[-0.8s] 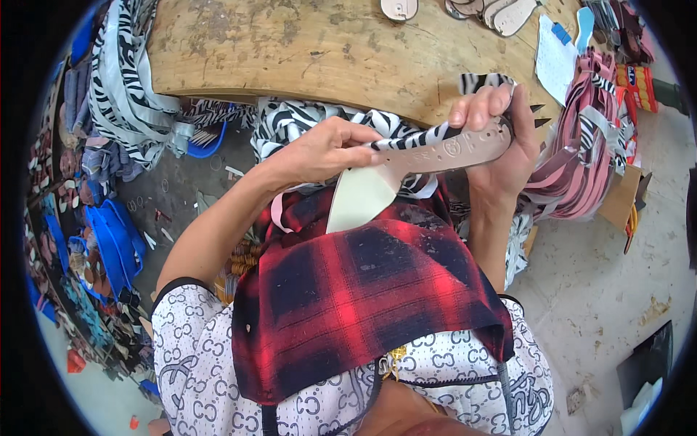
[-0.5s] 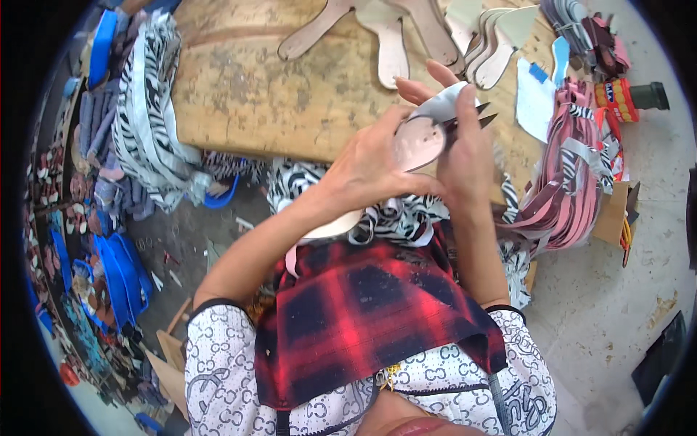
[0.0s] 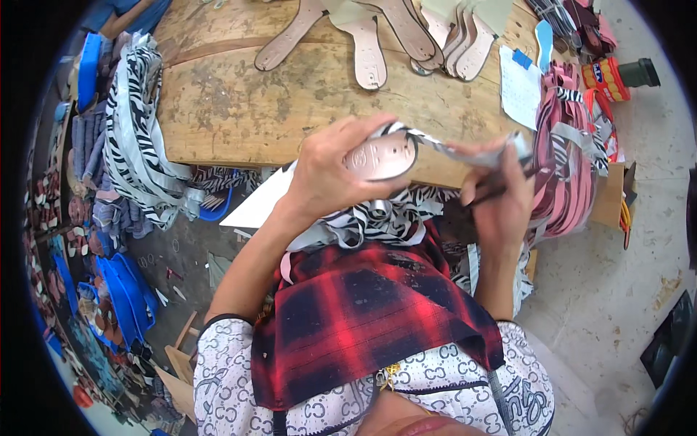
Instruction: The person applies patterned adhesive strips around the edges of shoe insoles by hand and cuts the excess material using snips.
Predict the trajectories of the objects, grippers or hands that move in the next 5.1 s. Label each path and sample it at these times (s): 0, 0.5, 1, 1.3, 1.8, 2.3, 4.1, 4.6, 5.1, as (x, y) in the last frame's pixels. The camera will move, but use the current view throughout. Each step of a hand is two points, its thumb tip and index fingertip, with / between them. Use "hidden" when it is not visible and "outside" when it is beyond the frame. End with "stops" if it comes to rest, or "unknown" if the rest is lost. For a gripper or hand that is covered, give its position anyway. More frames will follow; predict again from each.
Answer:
pointed pink and cream shoe insole: (354, 166) (421, 172) (428, 185) (444, 158) (456, 181) (455, 168) (252, 44) (195, 30) (195, 30)
short zebra-print adhesive strip: (446, 148) (443, 61) (426, 113) (438, 123) (441, 157) (480, 155) (443, 138) (475, 188) hidden
small dark snips: (503, 183) (500, 101) (483, 176) (481, 178) (479, 183) (477, 188) (423, 192) (479, 211) (463, 220)
long zebra-print adhesive strip: (572, 137) (572, 137) (572, 137) (572, 137) (572, 137) (572, 137) (572, 137) (572, 137) (577, 152)
left hand: (396, 178)/(394, 115) (459, 92)/(431, 50) (404, 86)/(407, 84) (400, 105)/(422, 114) (410, 224)/(428, 166) (451, 223)/(443, 153) (286, 108)/(265, 71) (308, 75)/(304, 31) (390, 161)/(407, 109)
right hand: (514, 143)/(486, 142) (477, 73)/(458, 69) (457, 156)/(432, 147) (414, 205)/(462, 126) (462, 145)/(445, 136) (449, 191)/(460, 138) (416, 172)/(410, 183) (468, 215)/(472, 208) (583, 177)/(590, 179)

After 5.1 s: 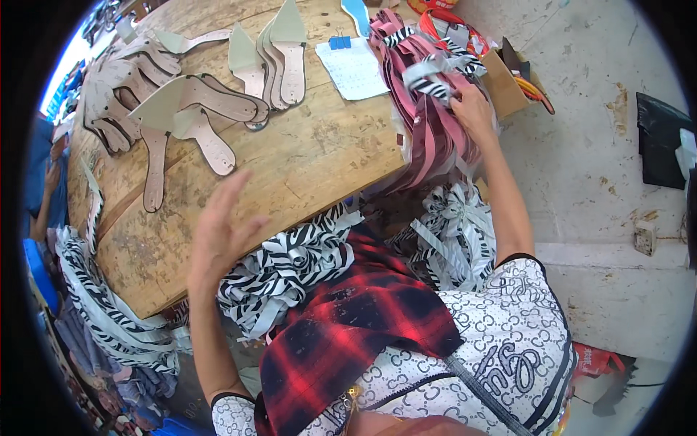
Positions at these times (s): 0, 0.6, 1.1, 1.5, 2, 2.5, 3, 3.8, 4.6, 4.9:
small dark snips: (368, 213) (345, 243) (404, 147) (385, 169) hidden hidden hidden hidden (408, 165) (355, 198)
long zebra-print adhesive strip: (433, 74) (327, 143) (308, 166) (332, 131) (283, 153) (359, 200) (359, 191) (364, 121) (372, 124) (354, 134)
clear backing film strip: hidden hidden hidden hidden (185, 243) (278, 381) (277, 302) (288, 407) hidden hidden
left hand: (263, 219)/(247, 172) (304, 199)/(306, 189) (267, 206)/(254, 193) (331, 165)/(323, 159) (148, 292)/(147, 289) (215, 428)/(217, 434) (258, 312)/(254, 299) outside (270, 269)/(266, 251) (303, 232)/(326, 206)
right hand: (452, 90)/(462, 85) (325, 253)/(334, 245) (386, 147)/(380, 148) (369, 169)/(366, 172) (323, 97)/(327, 103) outside (317, 241)/(301, 231) (384, 40)/(391, 40) (398, 171)/(410, 157) (334, 199)/(340, 208)

